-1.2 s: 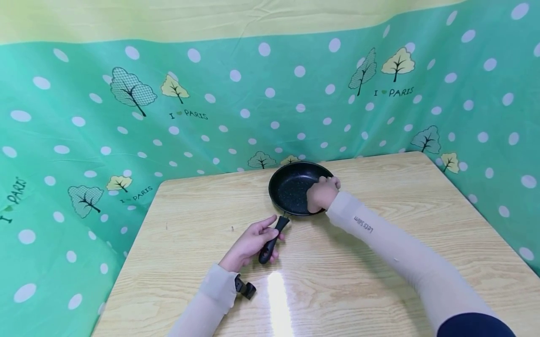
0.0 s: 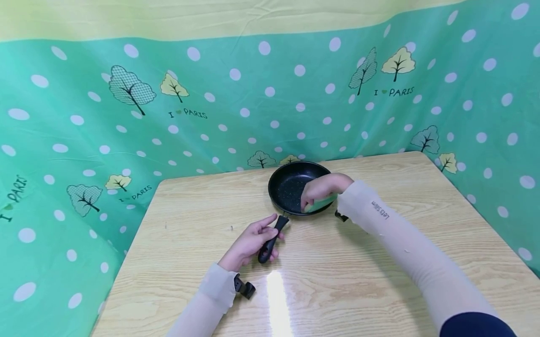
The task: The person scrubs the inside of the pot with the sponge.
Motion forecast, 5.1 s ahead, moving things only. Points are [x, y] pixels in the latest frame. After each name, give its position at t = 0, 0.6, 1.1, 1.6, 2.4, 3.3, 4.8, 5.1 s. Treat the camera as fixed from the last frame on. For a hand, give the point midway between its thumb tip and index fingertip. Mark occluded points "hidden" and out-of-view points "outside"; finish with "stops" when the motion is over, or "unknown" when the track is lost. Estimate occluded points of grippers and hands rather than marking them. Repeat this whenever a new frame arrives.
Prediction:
yellow and green sponge: [318, 204] [312, 205] [303, 206] [296, 206] [284, 201] [278, 189] [300, 172] [305, 171]
right hand: [303, 207] [298, 206] [292, 204] [284, 204] [274, 197] [270, 189] [291, 186] [298, 184]

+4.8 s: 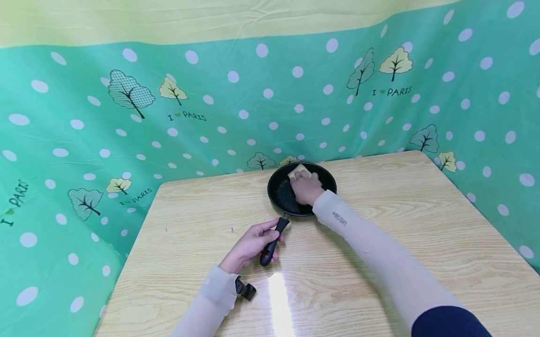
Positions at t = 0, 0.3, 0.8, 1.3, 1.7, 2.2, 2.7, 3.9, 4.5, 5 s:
yellow and green sponge: [300, 172] [304, 171] [313, 172] [320, 174] [326, 179] [332, 184] [325, 198] [310, 207] [290, 204] [284, 189]
right hand: [291, 186] [298, 185] [306, 187] [311, 192] [315, 196] [315, 200] [313, 202] [291, 211] [275, 202] [273, 198]

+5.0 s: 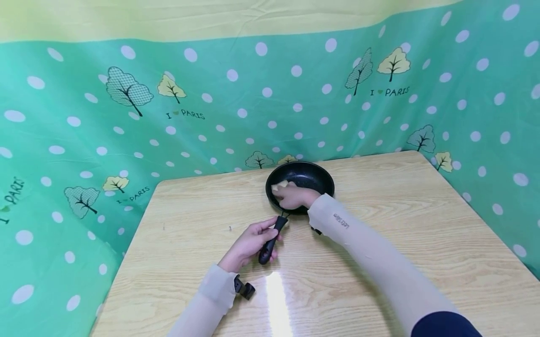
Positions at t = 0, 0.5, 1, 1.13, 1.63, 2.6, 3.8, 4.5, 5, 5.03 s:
yellow and green sponge: [282, 188] [284, 180] [289, 177] [291, 176] [301, 176] hidden [307, 204] [292, 201] [282, 188] [282, 187]
right hand: [272, 197] [276, 191] [282, 186] [284, 185] [293, 185] unknown

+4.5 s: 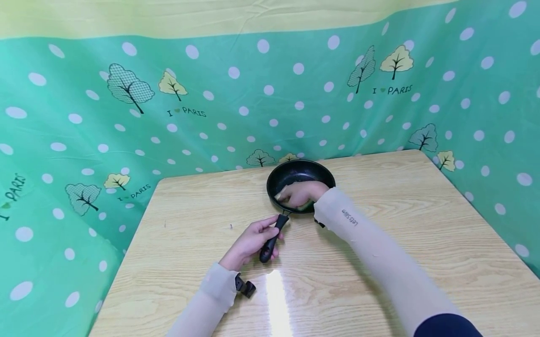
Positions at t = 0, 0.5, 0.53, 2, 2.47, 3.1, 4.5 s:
yellow and green sponge: [293, 199] [284, 186] [283, 185] [300, 176] [305, 177] [316, 192] [308, 203]
right hand: [277, 204] [277, 196] [277, 196] [295, 184] [299, 185] [306, 194] [293, 207]

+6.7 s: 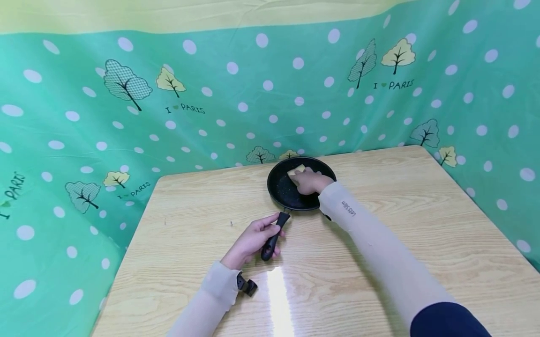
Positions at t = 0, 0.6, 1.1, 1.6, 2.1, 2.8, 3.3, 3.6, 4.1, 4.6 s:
yellow and green sponge: [297, 172] [310, 178] [318, 189] [320, 194] [316, 198] [299, 200] [286, 185] [286, 180] [298, 176] [314, 189]
right hand: [291, 181] [303, 184] [309, 191] [312, 197] [311, 204] [281, 203] [278, 194] [281, 190] [293, 185] [302, 188]

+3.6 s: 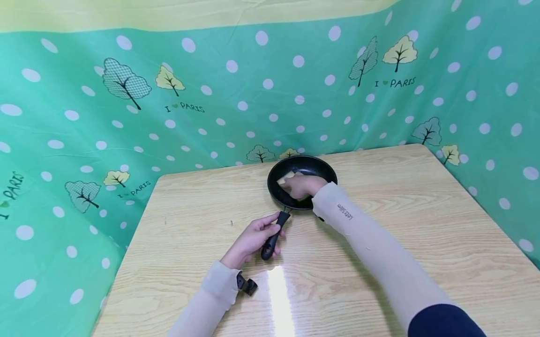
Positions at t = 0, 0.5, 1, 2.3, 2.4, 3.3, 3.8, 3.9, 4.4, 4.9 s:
yellow and green sponge: [287, 180] [298, 175] [314, 188] [303, 199] [298, 198] [303, 175] [315, 189] [315, 190] [316, 195] [306, 200]
right hand: [281, 190] [294, 184] [303, 188] [285, 204] [282, 203] [295, 180] [305, 190] [307, 192] [307, 199] [289, 202]

